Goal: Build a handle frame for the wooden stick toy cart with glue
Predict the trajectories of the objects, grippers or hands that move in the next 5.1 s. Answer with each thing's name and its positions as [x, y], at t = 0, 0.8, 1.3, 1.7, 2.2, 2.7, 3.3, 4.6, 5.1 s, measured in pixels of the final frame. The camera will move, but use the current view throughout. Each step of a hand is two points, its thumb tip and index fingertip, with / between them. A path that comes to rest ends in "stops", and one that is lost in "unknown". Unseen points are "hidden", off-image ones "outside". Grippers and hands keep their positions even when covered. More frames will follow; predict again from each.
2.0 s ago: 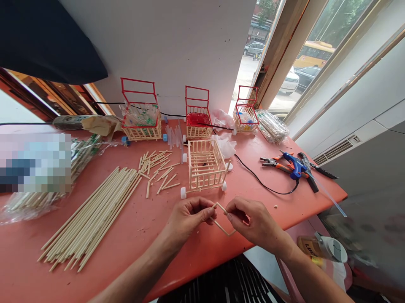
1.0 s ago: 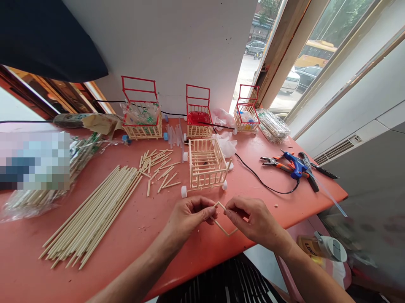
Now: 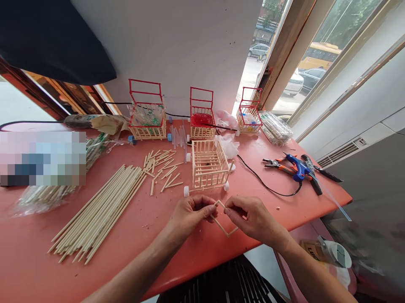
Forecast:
U-shaped wooden stick frame: [220, 226] [217, 223] [216, 222] [216, 223] [216, 224] [216, 223] [216, 223] [216, 223] [216, 218]
left hand: [221, 206]/[217, 206] [219, 202]/[213, 203] [218, 202]/[212, 204] [218, 204]/[213, 204] [217, 204]/[213, 205] [218, 203]/[213, 203] [218, 204]/[213, 204] [219, 204]/[215, 205] [216, 193]/[216, 197]

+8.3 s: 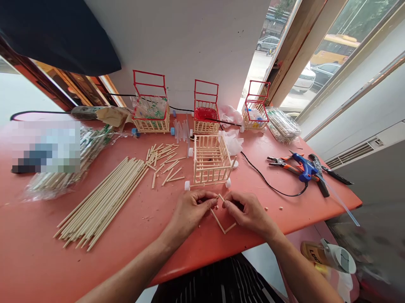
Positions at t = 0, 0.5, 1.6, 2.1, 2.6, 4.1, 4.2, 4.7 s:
blue hot glue gun: [306, 167] [306, 167] [306, 167] [306, 167] [306, 167] [313, 168] [316, 165] [296, 185]
right hand: [226, 202]/[226, 210] [224, 202]/[222, 208] [226, 203]/[225, 210] [228, 201]/[228, 208] [225, 200]/[224, 209] [305, 168]/[307, 176] [307, 170]/[308, 176] [282, 194]/[276, 193]

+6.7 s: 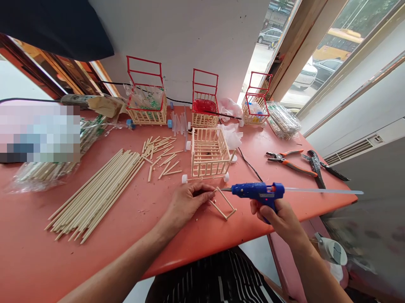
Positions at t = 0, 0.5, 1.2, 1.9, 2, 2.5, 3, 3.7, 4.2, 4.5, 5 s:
blue hot glue gun: [260, 193] [316, 161] [306, 163] [307, 161] [304, 161] stops
right hand: [256, 203]/[253, 210] [324, 155]/[308, 165] [309, 163]/[303, 179] [302, 163]/[300, 178] [304, 166]/[304, 181] [226, 199]/[222, 198] [225, 197]/[227, 200] stops

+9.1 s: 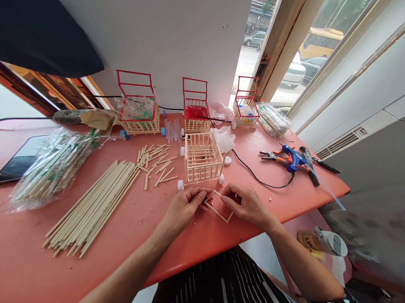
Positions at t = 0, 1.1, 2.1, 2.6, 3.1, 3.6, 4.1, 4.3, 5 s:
U-shaped wooden stick frame: [216, 212] [216, 218] [194, 216] [197, 204] [211, 200] [210, 212] [206, 211] [205, 210] [200, 204]
short wooden stick: [224, 198] [227, 202] [259, 179] [250, 189] [243, 188] [244, 179] [214, 143] [209, 149] [207, 154]
left hand: [211, 191]/[213, 194] [216, 201]/[212, 198] [187, 188]/[184, 186] [183, 182]/[180, 177] [199, 185]/[193, 180] [204, 186]/[199, 185] [201, 186]/[197, 186] [199, 185]/[197, 185] [193, 180]/[191, 180]
right hand: [223, 197]/[224, 201] [225, 199]/[227, 205] [255, 170]/[256, 178] [250, 179]/[251, 187] [240, 182]/[240, 192] [240, 176]/[240, 185] [206, 151]/[210, 155] [204, 155]/[209, 158] [202, 155]/[207, 159]

